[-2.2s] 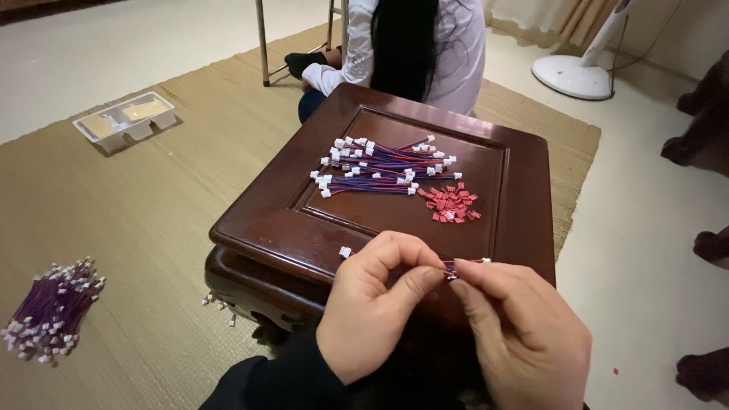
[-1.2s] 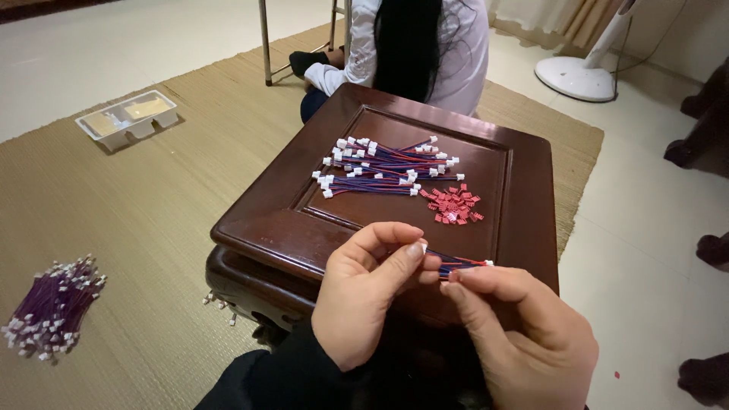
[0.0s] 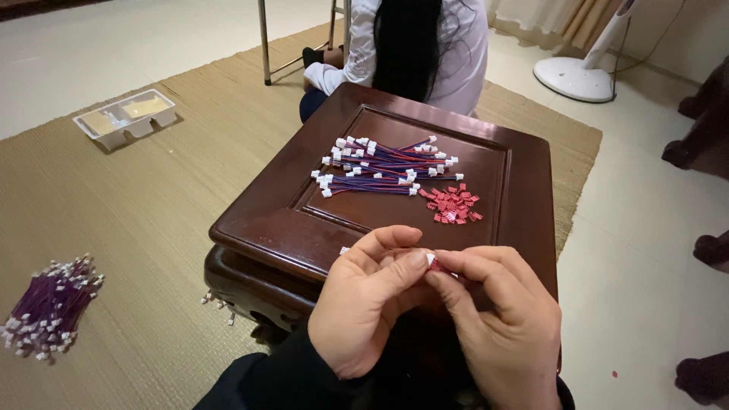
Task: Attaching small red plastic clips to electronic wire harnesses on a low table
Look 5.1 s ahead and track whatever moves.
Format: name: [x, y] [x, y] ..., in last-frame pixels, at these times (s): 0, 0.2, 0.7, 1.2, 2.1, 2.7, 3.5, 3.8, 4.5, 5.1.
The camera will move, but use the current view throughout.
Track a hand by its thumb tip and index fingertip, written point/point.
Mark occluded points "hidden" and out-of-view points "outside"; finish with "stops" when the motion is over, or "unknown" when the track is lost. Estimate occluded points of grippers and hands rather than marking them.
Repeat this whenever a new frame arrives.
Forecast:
red and blue wire harness with white connectors: [453, 272] [454, 274] hidden hidden [449, 313] [418, 226] [428, 267] hidden hidden hidden
small bundle of wire harnesses: [442, 264] [442, 264] [442, 264] [442, 264] [442, 264] [442, 264] [423, 266] [394, 265] [374, 277] [355, 287]
small red plastic clip: [437, 266] [438, 269] [439, 276] [440, 284] [439, 313] hidden hidden hidden hidden hidden
left hand: [416, 261]/[417, 239] [418, 267]/[417, 237] [423, 275]/[425, 247] [425, 278]/[428, 247] [428, 309]/[432, 274] [389, 237]/[398, 222] [395, 272]/[406, 259] [368, 266]/[377, 254] [357, 274]/[361, 266] [351, 293]/[360, 281]
right hand: [434, 279]/[442, 262] [435, 283]/[440, 264] [436, 292]/[440, 275] [435, 299]/[446, 283] [441, 328]/[447, 318] [495, 294]/[504, 282] [486, 285]/[490, 275] [495, 293]/[499, 281] [484, 293]/[489, 280] [482, 297]/[487, 285]

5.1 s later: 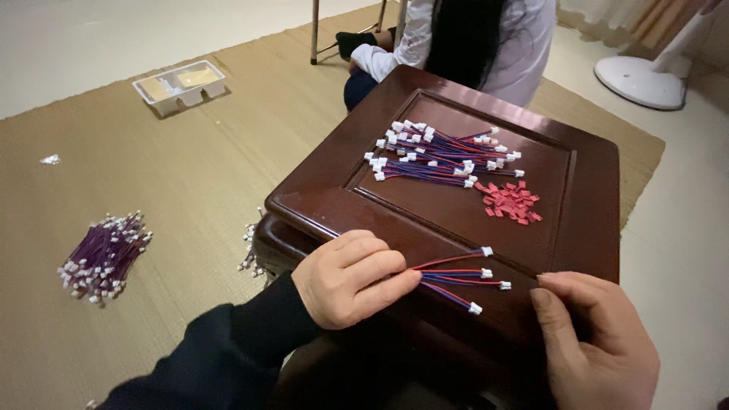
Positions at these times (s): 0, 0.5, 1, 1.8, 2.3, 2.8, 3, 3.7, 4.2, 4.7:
small bundle of wire harnesses: [433, 276] [315, 161] [251, 216] hidden hidden hidden hidden hidden hidden hidden
red and blue wire harness with white connectors: hidden hidden hidden [427, 168] [425, 174] [417, 172] [422, 174] [455, 189] [460, 171] [509, 184]
left hand: [405, 281]/[418, 269] [300, 191]/[304, 179] [237, 216]/[239, 215] [392, 169]/[393, 160] [403, 175]/[399, 168] [385, 175]/[386, 168] [382, 174]/[383, 171] [405, 194]/[415, 186] [408, 192]/[415, 181] [451, 203]/[462, 189]
right hand: [540, 302]/[547, 290] [584, 292]/[575, 272] unknown

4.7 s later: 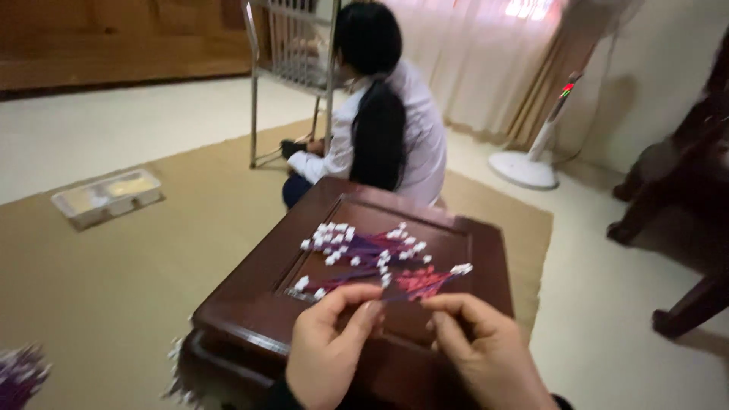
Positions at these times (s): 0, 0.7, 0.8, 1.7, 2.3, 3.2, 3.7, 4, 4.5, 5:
red and blue wire harness with white connectors: [419, 289] [415, 307] [408, 291] [376, 276] [417, 340] [416, 350] [411, 369] [411, 370] [415, 372] [413, 367]
small red plastic clip: hidden hidden hidden [420, 332] [402, 335] [399, 346] [399, 369] [401, 368] [403, 370] [397, 364]
left hand: [373, 313]/[382, 298] [366, 308]/[372, 297] [350, 296]/[359, 287] [327, 302]/[331, 289] [382, 331]/[387, 320] [385, 344]/[386, 319] [387, 369]/[393, 338] [390, 371]/[400, 342] [387, 367]/[396, 328] [389, 366]/[401, 339]
right hand: [437, 327]/[425, 312] [426, 347]/[419, 324] [425, 350]/[418, 329] [428, 351]/[423, 331] [408, 351]/[410, 331] [400, 363]/[394, 345] [408, 377]/[398, 372] [409, 377]/[402, 371] [413, 377]/[399, 371] [409, 371]/[402, 365]

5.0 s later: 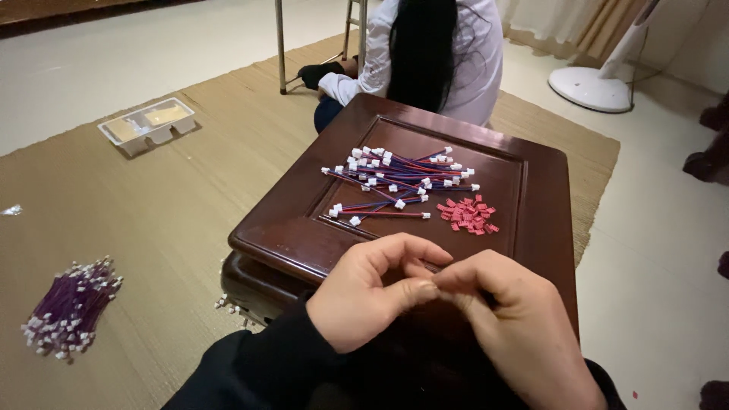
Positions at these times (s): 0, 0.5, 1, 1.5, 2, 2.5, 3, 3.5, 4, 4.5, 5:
red and blue wire harness with white connectors: [458, 294] [454, 289] [475, 289] stops
red and blue wire harness with white connectors: [380, 214] [380, 214] [380, 214] [384, 207] [379, 207] [361, 167] [429, 179] [427, 178] [447, 170] [464, 178] [537, 226]
small red plastic clip: hidden hidden hidden hidden hidden hidden [463, 227] [460, 236] [476, 233] [493, 231] [485, 261]
left hand: [429, 293]/[443, 266] [349, 223]/[350, 205] [340, 215]/[342, 200] [338, 215]/[338, 207] [348, 218]/[345, 214] [328, 194]/[343, 185] [380, 202]/[393, 197] [382, 208]/[392, 200] [407, 225]/[415, 211] [414, 232]/[422, 218] [449, 263]/[459, 239]
right hand: [450, 299]/[443, 292] [458, 279]/[449, 267] [502, 243]/[495, 235] [484, 227]/[481, 220] [474, 224]/[477, 220] [484, 217]/[477, 212] [486, 244]/[471, 235] [470, 248]/[463, 240] [459, 241]/[466, 239] [496, 241]/[495, 242] [493, 275]/[488, 263]

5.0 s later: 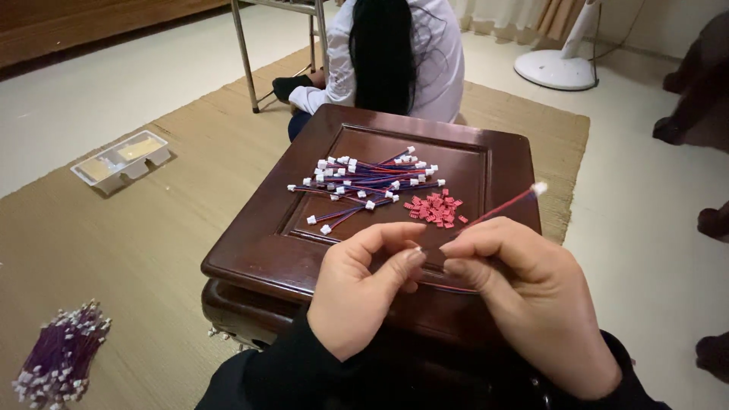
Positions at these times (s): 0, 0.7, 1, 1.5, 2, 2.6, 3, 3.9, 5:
red and blue wire harness with white connectors: [484, 218] [475, 259] [461, 270] [456, 278] [452, 297] [419, 285] [438, 291] stops
small red plastic clip: [445, 256] [429, 269] [429, 268] [420, 269] [424, 298] hidden hidden hidden hidden
red and blue wire harness with white connectors: [347, 212] [347, 212] [347, 212] [347, 212] [347, 212] [347, 212] [345, 209] [385, 198] [390, 202]
left hand: [415, 262]/[423, 237] [417, 274]/[420, 243] [416, 270]/[418, 240] [408, 270]/[412, 238] [412, 297]/[420, 259] [306, 215]/[303, 196] [313, 218]/[310, 217] [336, 211]/[340, 201] [336, 222]/[342, 209]
right hand: [454, 269]/[448, 258] [436, 286]/[428, 256] [434, 282]/[430, 268] [422, 286]/[420, 270] [433, 304]/[423, 300] [420, 275]/[409, 256] [457, 250]/[452, 233] [449, 226]/[437, 221] [432, 263]/[438, 262]

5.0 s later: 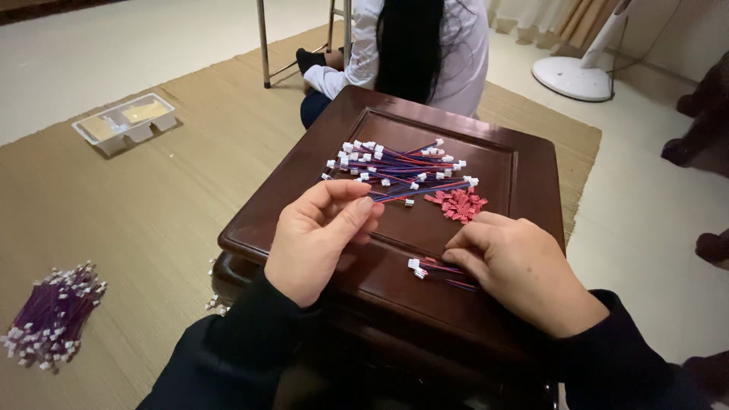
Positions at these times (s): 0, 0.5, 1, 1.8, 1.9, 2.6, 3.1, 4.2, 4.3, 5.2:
red and blue wire harness with white connectors: [421, 191] [425, 194] [424, 197] [422, 201] [422, 201] [425, 203] [452, 204] [469, 235] [468, 235] [471, 254]
small red plastic clip: [431, 260] [431, 260] [430, 258] [429, 258] [429, 258] [446, 250] [459, 243] [461, 236] [463, 236] [466, 239]
left hand: [363, 206]/[369, 194] [368, 207]/[373, 194] [368, 209]/[372, 198] [369, 213]/[373, 202] [369, 213]/[373, 202] [372, 210]/[374, 197] [396, 214]/[404, 203] [436, 238]/[442, 228] [436, 239]/[443, 228] [436, 243]/[440, 233]
right hand: [452, 258]/[458, 257] [464, 259]/[456, 249] [469, 263]/[436, 258] [451, 264]/[433, 261] [448, 264]/[433, 261] [436, 253]/[442, 253] [475, 251]/[451, 243] [474, 250]/[464, 230] [471, 250]/[464, 234] [473, 257]/[461, 235]

